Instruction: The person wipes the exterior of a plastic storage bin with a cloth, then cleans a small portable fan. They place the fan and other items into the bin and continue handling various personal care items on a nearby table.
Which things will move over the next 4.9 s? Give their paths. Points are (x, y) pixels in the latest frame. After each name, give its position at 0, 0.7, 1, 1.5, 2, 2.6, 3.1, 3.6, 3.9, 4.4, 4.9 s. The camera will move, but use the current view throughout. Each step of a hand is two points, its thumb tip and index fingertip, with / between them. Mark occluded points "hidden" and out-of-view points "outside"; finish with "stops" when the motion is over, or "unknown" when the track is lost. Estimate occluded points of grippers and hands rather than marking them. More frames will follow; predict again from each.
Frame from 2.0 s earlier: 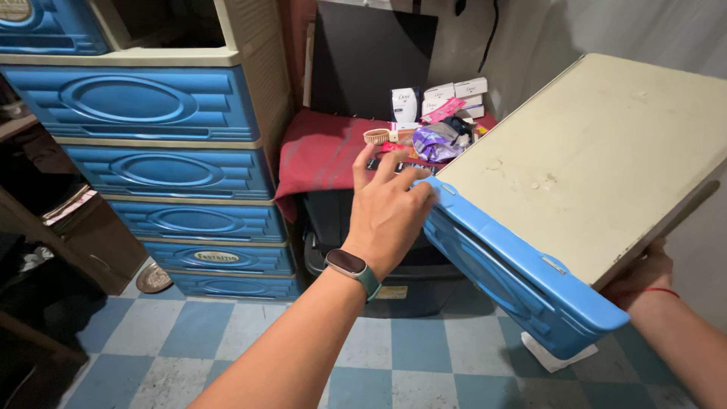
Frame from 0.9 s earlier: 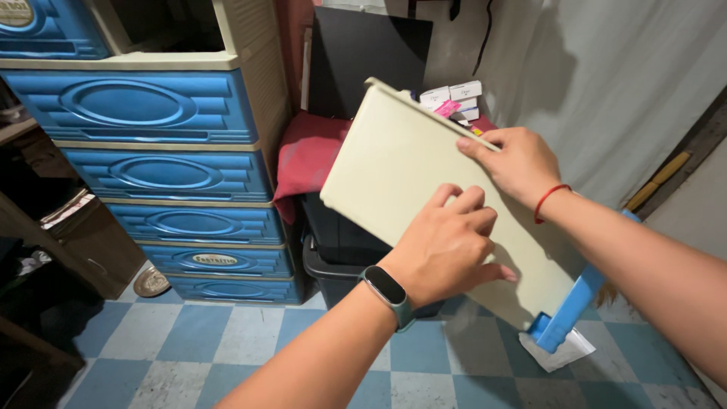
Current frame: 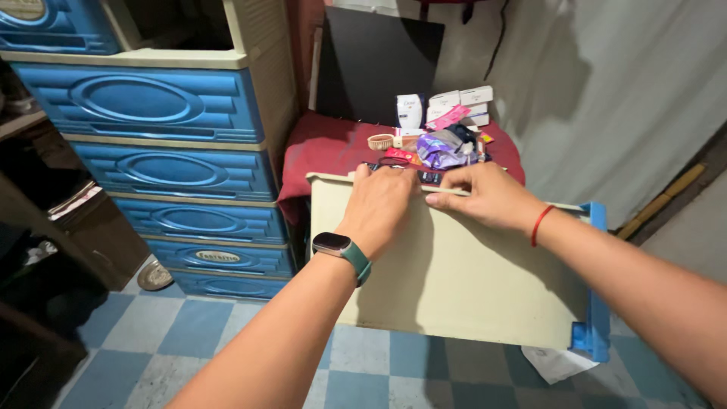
beige plastic drawer with blue front: (460, 267) (398, 154) (408, 133) (377, 108) (384, 112) (391, 110) (393, 114) (387, 113) (395, 116) (400, 117) (402, 122)
pink cloth: hidden (447, 40) (428, 78) (414, 76) (446, 82) (444, 106) (453, 86) (447, 82) (426, 109) (406, 96) (468, 113)
left hand: (406, 193)/(412, 190) (347, 78)/(353, 88) (356, 71)/(361, 81) (353, 130)/(330, 93) (356, 120)/(325, 77) (380, 113)/(368, 80) (392, 121)/(385, 98) (396, 122)/(379, 79) (395, 122)/(382, 82) (390, 120)/(383, 95) (391, 122)/(386, 102)
right hand: (433, 201)/(444, 206) (442, 24)/outside (433, 94)/(427, 76) (396, 94)/(421, 61) (419, 103)/(429, 87) (422, 124)/(441, 93) (431, 94)/(447, 77) (458, 53)/(439, 62) (439, 85)/(434, 71) (398, 130)/(398, 103) (440, 143)/(465, 105)

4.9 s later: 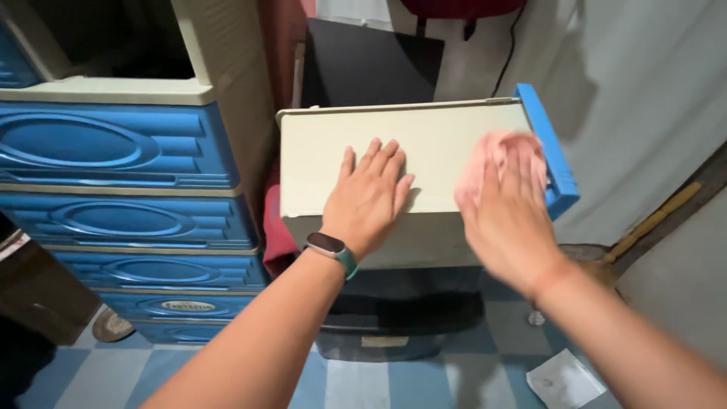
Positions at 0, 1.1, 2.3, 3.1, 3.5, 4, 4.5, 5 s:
beige plastic drawer with blue front: (423, 176) (404, 164) (422, 174) (418, 173) (423, 171) (421, 175) (422, 174) (410, 172)
pink cloth: (500, 165) (493, 116) (338, 135) (404, 182) (298, 177) (404, 176) (314, 147) (408, 125)
left hand: (410, 178)/(400, 150) (408, 191)/(395, 129) (370, 150)/(346, 111) (430, 211)/(417, 162) (304, 181)/(276, 154) (437, 196)/(425, 153) (338, 143)/(301, 116) (438, 138)/(425, 96)
right hand: (466, 199)/(494, 153) (458, 134)/(478, 105) (455, 151)/(446, 127) (452, 151)/(441, 124) (449, 145)/(439, 124) (450, 151)/(441, 126) (456, 148)/(443, 127) (458, 156)/(446, 129)

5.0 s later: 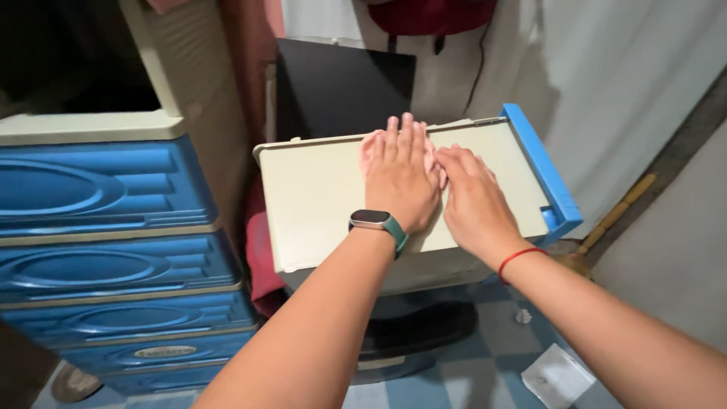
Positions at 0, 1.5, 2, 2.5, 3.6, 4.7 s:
beige plastic drawer with blue front: (407, 202) (415, 203) (418, 200) (412, 204) (414, 203) (441, 203)
pink cloth: (400, 153) (440, 173) (409, 200) (475, 154) (483, 201) (336, 204)
left hand: (431, 165)/(414, 123) (421, 146)/(438, 132) (398, 203)/(377, 160) (403, 200)/(374, 160) (405, 183)/(392, 153) (321, 186)/(298, 148)
right hand: (454, 183)/(440, 157) (480, 153)/(469, 115) (413, 208)/(401, 184) (466, 157)/(486, 138) (475, 218)/(459, 197) (346, 131)/(361, 139)

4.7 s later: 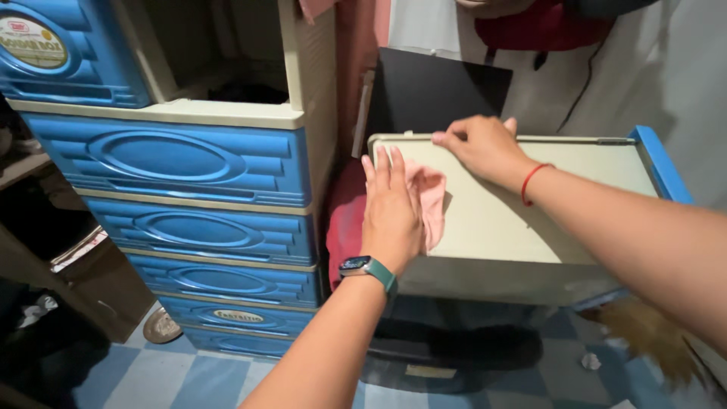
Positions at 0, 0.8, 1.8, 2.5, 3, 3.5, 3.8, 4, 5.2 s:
beige plastic drawer with blue front: (523, 216) (499, 221) (552, 215) (539, 216) (537, 201) (553, 204) (544, 201) (545, 200) (536, 202)
pink cloth: (424, 202) (706, 151) (692, 161) (478, 106) outside (486, 152) (549, 185) (704, 227) (694, 116)
left hand: (413, 184)/(395, 147) (665, 199)/(705, 78) outside (543, 136)/(479, 83) outside (517, 189)/(500, 130) (599, 226)/(577, 172) outside outside
right hand: (437, 137)/(448, 145) (658, 110)/(618, 75) outside/(680, 121) (723, 81)/(664, 106) outside/(670, 123) outside/(688, 112) outside/(693, 108) outside/(679, 114) outside/(703, 114)

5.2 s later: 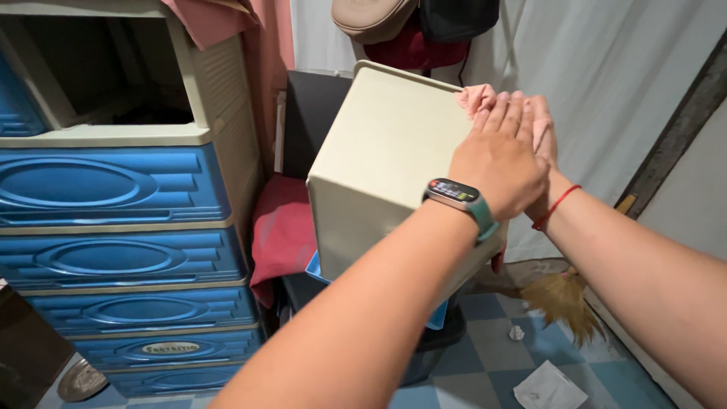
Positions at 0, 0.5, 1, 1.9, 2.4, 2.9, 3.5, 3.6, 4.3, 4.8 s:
beige plastic drawer with blue front: (409, 182) (422, 188) (405, 189) (431, 208) (316, 180) (341, 202) (333, 210) (335, 207) (355, 211) (340, 213)
pink cloth: (482, 105) (376, 76) (475, 106) (349, 114) (384, 90) (441, 164) (436, 178) (435, 174) (283, 161) (336, 152)
left hand: (548, 146)/(527, 95) (392, 88)/(373, 51) (526, 161)/(525, 113) (363, 130)/(336, 118) (434, 134)/(410, 64) (463, 199)/(450, 154) (455, 205)/(443, 169) (452, 203)/(437, 166) (316, 172)/(274, 146) (391, 171)/(356, 145)
right hand: (523, 96)/(497, 105) (524, 99)/(495, 112) (528, 110)/(508, 115) (368, 86)/(387, 99) (440, 41)/(420, 59) (458, 121)/(428, 152) (426, 144)/(430, 160) (427, 148)/(427, 163) (439, 147)/(434, 162) (437, 150)/(438, 162)

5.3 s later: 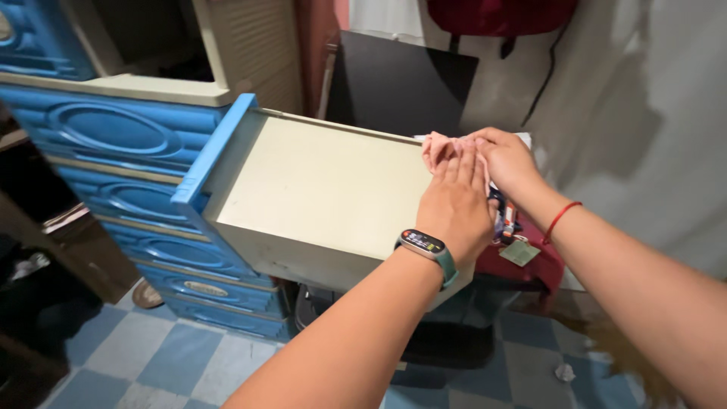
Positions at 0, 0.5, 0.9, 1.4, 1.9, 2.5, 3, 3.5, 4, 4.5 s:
beige plastic drawer with blue front: (335, 199) (347, 197) (353, 200) (348, 193) (350, 190) (364, 188) (359, 187) (370, 188) (356, 214) (278, 136)
pink cloth: (449, 155) (326, 149) (256, 151) (390, 191) (412, 204) (246, 174) (444, 193) (267, 151) (319, 182) (332, 167)
left hand: (495, 200)/(476, 151) (377, 178)/(346, 132) (296, 175)/(245, 135) (446, 231)/(410, 176) (429, 246)/(425, 196) (271, 203)/(238, 164) (470, 237)/(462, 193) (297, 176)/(277, 140) (328, 221)/(329, 179) (320, 217)/(341, 181)
right hand: (479, 137)/(469, 149) (462, 121)/(460, 144) (450, 129)/(464, 145) (457, 128)/(469, 143) (458, 125)/(466, 151) (458, 119)/(465, 146) (461, 122)/(469, 145) (459, 121)/(470, 142) (323, 141)/(332, 139) (295, 83)/(272, 62)

